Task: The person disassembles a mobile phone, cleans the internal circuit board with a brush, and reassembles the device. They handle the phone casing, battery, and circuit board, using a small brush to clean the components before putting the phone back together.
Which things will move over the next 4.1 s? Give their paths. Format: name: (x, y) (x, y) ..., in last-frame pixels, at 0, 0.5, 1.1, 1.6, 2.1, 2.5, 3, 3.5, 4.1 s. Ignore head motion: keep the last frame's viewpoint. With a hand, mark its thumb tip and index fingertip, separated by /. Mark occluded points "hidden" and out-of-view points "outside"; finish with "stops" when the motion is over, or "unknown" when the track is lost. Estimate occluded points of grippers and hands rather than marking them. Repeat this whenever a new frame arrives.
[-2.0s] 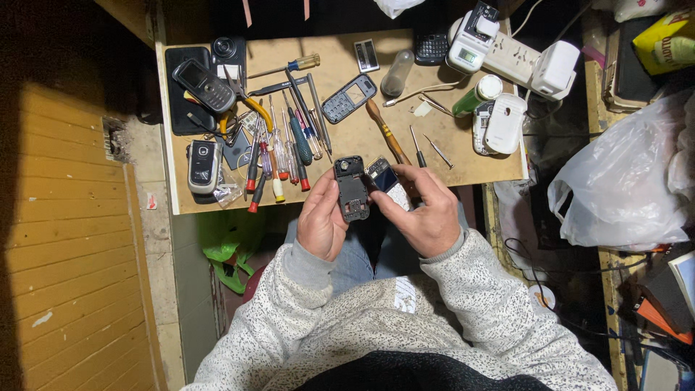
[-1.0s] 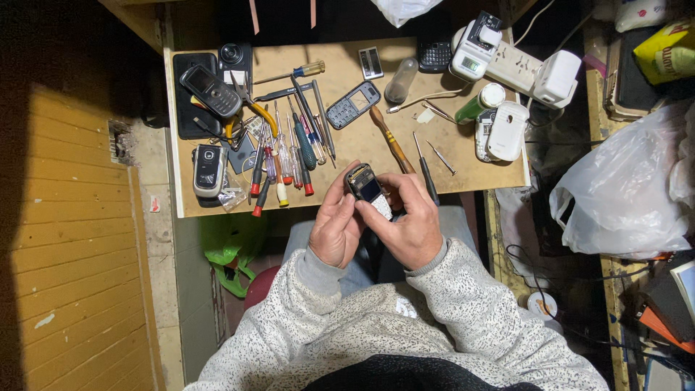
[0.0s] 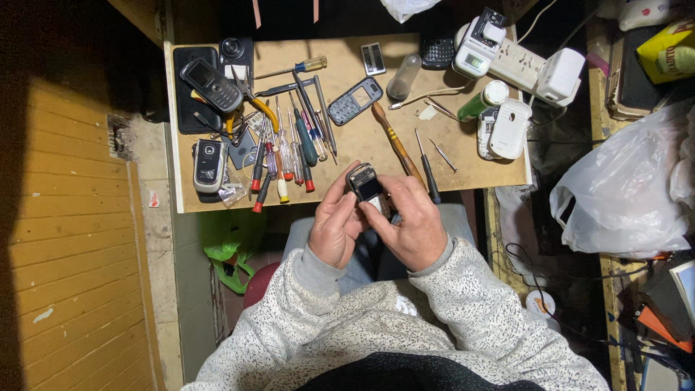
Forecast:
phone circuit board with screen and white keypad: (369, 191) (369, 194) (372, 208) (376, 212) (378, 216) (379, 211) (376, 195) stops
left hand: (354, 193)/(355, 164) (355, 195)/(356, 168) (361, 203)/(365, 178) (365, 206)/(371, 184) (370, 207)/(378, 184) (373, 200)/(378, 179) (368, 195)/(365, 169) (368, 197)/(358, 164) (360, 190)/(357, 164)
right hand: (362, 204)/(376, 178) (362, 205)/(376, 181) (384, 188)/(376, 181) (387, 188)/(384, 185) (389, 186)/(384, 188) (392, 179)/(385, 181) (368, 214)/(388, 183) (373, 215)/(383, 184) (381, 203)/(379, 181)

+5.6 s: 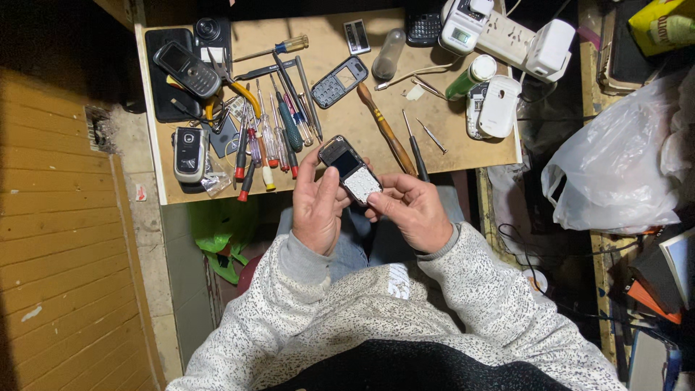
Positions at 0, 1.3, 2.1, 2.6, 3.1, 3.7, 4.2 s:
phone circuit board with screen and white keypad: (351, 172) (354, 182) (325, 172) (317, 167) (324, 172) (336, 169) (341, 172)
dark phone front cover with keypad: (339, 83) (339, 83) (339, 83) (336, 80) (356, 115) (358, 143) (359, 155)
left hand: (332, 170)/(326, 146) (339, 170)/(338, 157) (312, 161)/(316, 153) (296, 162)/(304, 159) (309, 159)/(321, 152) (322, 156)/(330, 148) (332, 158)/(337, 147)
right hand: (372, 198)/(371, 183) (360, 172)/(356, 170) (338, 120)/(335, 100) (328, 111)/(333, 104) (377, 136)/(375, 127) (389, 162)/(387, 147) (365, 176)/(369, 152)

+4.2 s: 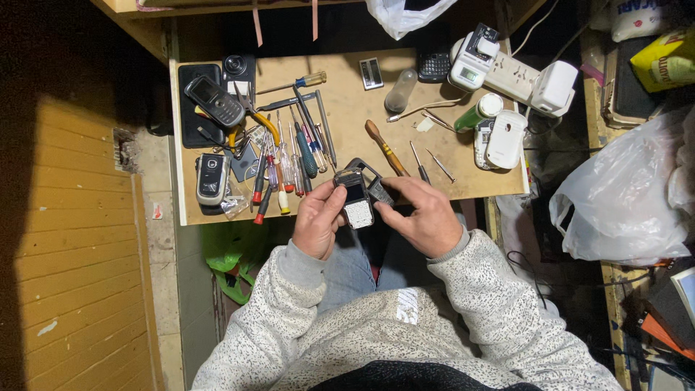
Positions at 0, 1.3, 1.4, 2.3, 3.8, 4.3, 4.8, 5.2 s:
dark phone front cover with keypad: (372, 184) (361, 187) (361, 188) (365, 202) (360, 180) (357, 175) (394, 139) (429, 105)
left hand: (346, 186)/(351, 174) (344, 188)/(349, 171) (344, 189)/(348, 171) (362, 202)/(361, 182) (352, 196)/(356, 185) (363, 185)/(347, 157) (386, 160)/(370, 135) (417, 110)/(409, 93)
right hand: (377, 203)/(381, 180) (365, 212)/(368, 193) (365, 213)/(368, 194) (376, 189)/(374, 171) (370, 200)/(372, 206) (362, 200)/(359, 185) (394, 179)/(398, 155) (417, 146)/(454, 100)

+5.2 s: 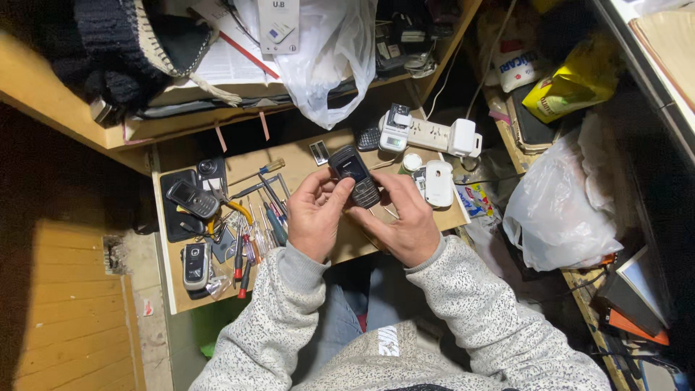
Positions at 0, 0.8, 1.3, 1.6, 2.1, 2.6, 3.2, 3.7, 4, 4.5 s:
dark phone front cover with keypad: (355, 177) outside outside hidden hidden hidden hidden hidden hidden hidden
small clear bottle: (344, 163) (344, 163) (344, 163) (344, 163) (344, 163) (344, 163) (347, 160) (298, 153) (301, 165) (307, 168)
green bottle with white cap: (410, 165) (410, 165) (410, 165) (410, 165) (410, 165) (410, 165) (408, 171) (352, 138) (345, 156) (345, 159)
left hand: (350, 180)/(343, 168) (355, 175)/(361, 158) (344, 192)/(357, 184) (338, 190)/(353, 184) (330, 200)/(344, 194) (338, 200)/(345, 190) (361, 166)/(351, 146) (312, 155)/(298, 139) (318, 169)/(306, 153) (336, 188)/(323, 168)
right hand: (355, 207)/(371, 170) (444, 11)/outside outside outside unknown

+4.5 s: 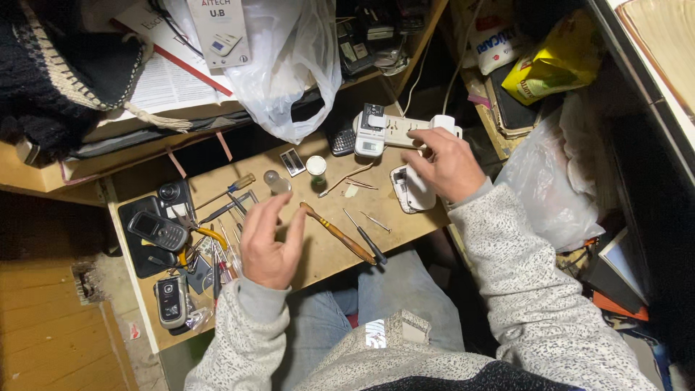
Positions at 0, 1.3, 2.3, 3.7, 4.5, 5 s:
left hand: (308, 208)/(293, 189) (373, 218)/(369, 203) (372, 221)/(369, 208) (395, 161)/(350, 135) (386, 146)/(356, 131) (385, 145)/(355, 133)
right hand: (398, 155)/(401, 136) (404, 152)/(403, 122) (403, 151)/(401, 120) (401, 152)/(401, 118) (398, 154)/(395, 121) (397, 153)/(394, 123)

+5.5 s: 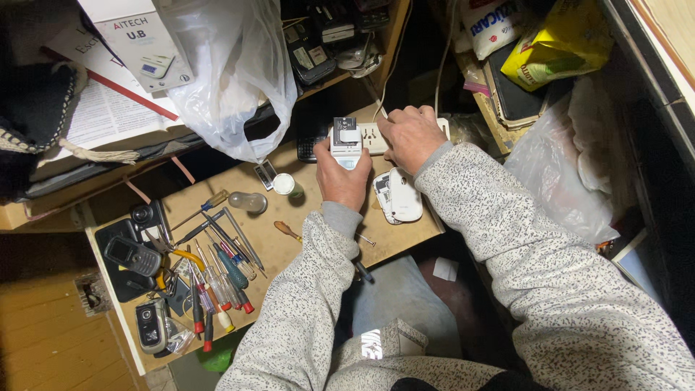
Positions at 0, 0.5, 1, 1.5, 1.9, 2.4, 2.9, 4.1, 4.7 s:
white universal battery charger with LCD: (346, 149) (349, 151) (344, 150) (355, 160) (342, 181) (333, 201) (326, 210) (312, 240) (283, 251)
black phone battery: (345, 130) (348, 132) (343, 133) (359, 139) (345, 162) (335, 182) (327, 193) (357, 190) hidden
white power strip: (378, 137) (379, 138) (377, 140) (382, 142) (372, 136) (367, 144) (353, 165) stops
left hand: (368, 152)/(333, 140) (367, 151)/(332, 140) (370, 154)/(334, 143) (377, 164)/(337, 138) (363, 194)/(326, 161) (351, 217)/(318, 180) (345, 230)/(306, 189) (328, 272)/(297, 225) (291, 275)/(259, 245)
right hand: (386, 157)/(380, 123) (386, 157)/(379, 123) (387, 159)/(380, 124) (386, 159)/(382, 131) (388, 159)/(381, 123) (383, 164)/(371, 134) (353, 172)/(340, 151) (358, 176)/(359, 171) (293, 278)/(286, 253)

